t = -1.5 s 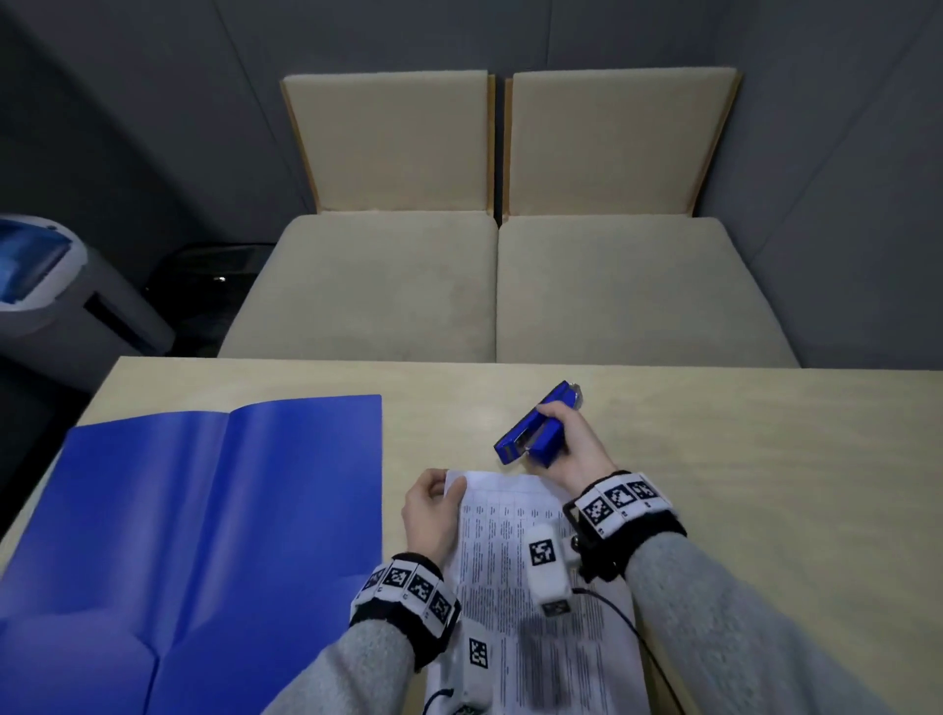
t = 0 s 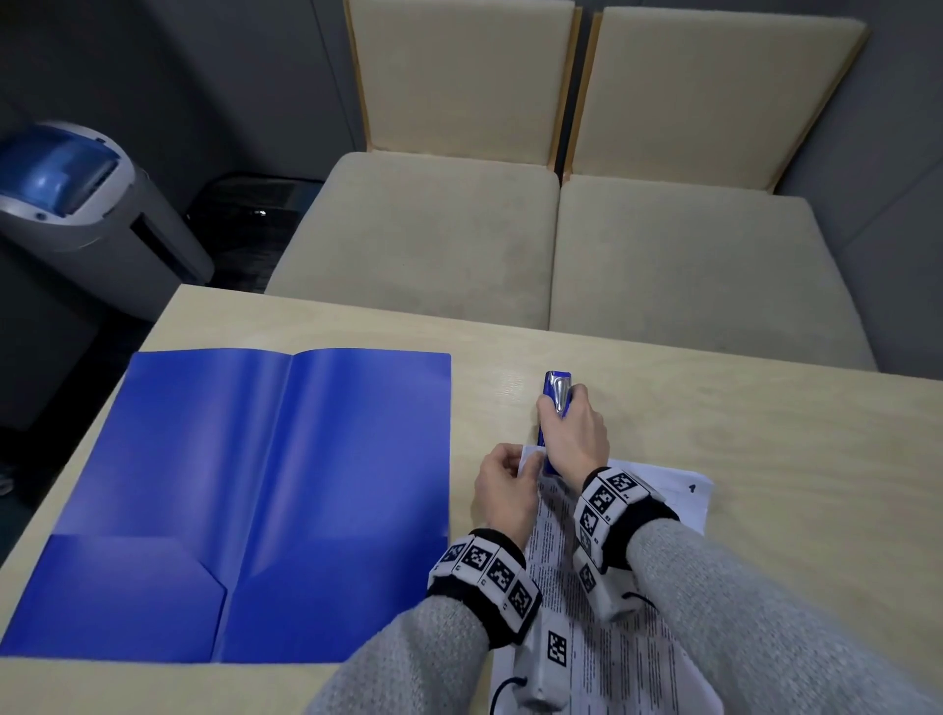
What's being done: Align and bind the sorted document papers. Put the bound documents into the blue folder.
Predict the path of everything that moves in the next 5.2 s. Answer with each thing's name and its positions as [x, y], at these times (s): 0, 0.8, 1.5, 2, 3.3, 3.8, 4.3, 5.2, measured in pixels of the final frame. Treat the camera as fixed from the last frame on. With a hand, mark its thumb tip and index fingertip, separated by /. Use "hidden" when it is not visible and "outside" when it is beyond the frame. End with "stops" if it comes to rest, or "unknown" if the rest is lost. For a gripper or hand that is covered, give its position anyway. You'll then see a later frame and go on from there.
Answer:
blue stapler: [556, 413] [535, 411] [538, 404] [537, 399] [801, 548] stops
stack of printed papers: [611, 604] [610, 606] [614, 598] [614, 588] [540, 547] [592, 475] [581, 388] [494, 474]
blue pocket folder: [253, 501] [253, 501] [253, 501] [253, 501] [253, 501] [253, 501] [253, 501] [381, 513]
left hand: [539, 447]/[536, 457] [519, 465]/[519, 462] [547, 470]/[535, 445] [549, 469]/[536, 441] [448, 458]/[433, 447] [370, 587]/[391, 547] [479, 578]/[499, 555] [504, 578]/[506, 568]
right hand: [546, 398]/[559, 408] [524, 395]/[541, 405] [526, 385]/[544, 400] [525, 384]/[542, 399] [606, 536]/[594, 496] [646, 511]/[640, 484] [602, 431]/[586, 436] [563, 491]/[554, 458]

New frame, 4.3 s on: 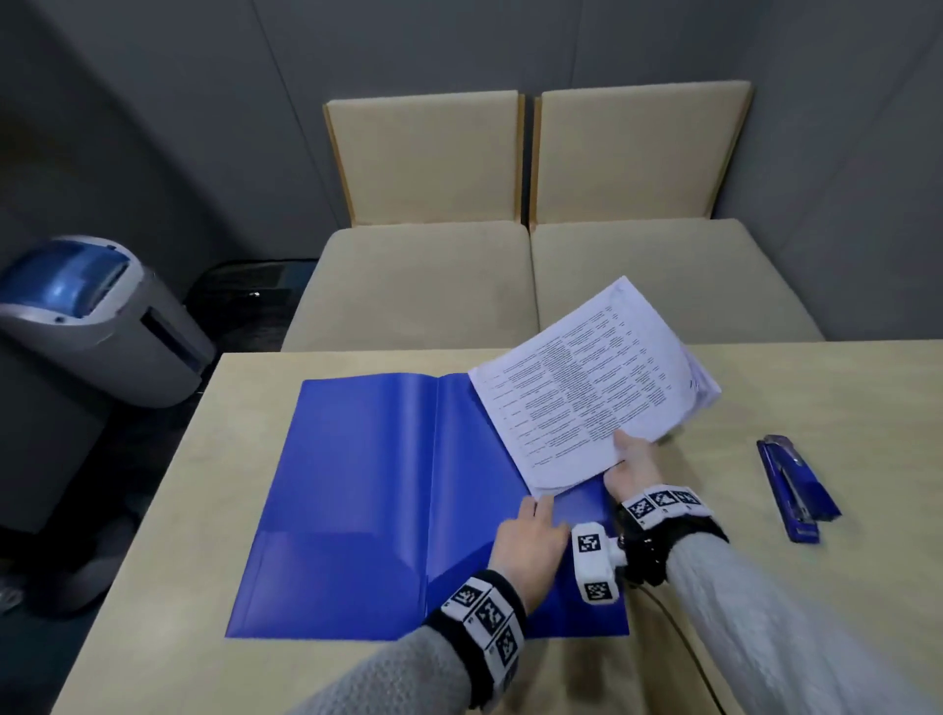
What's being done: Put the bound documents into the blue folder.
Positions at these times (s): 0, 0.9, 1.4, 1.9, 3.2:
stack of printed papers: [589, 386] [529, 472] [523, 484] [535, 497] [546, 497]
blue pocket folder: [432, 501] [445, 511] [451, 515] [451, 515] [490, 617]
left hand: [537, 553]/[550, 532] [557, 555]/[556, 548] [451, 483]/[438, 484] [448, 507]/[451, 508] [388, 458]/[426, 487]
right hand: [614, 417]/[601, 427] [592, 475]/[578, 450] [596, 463]/[596, 457] [611, 470]/[613, 478] [612, 475]/[607, 475]

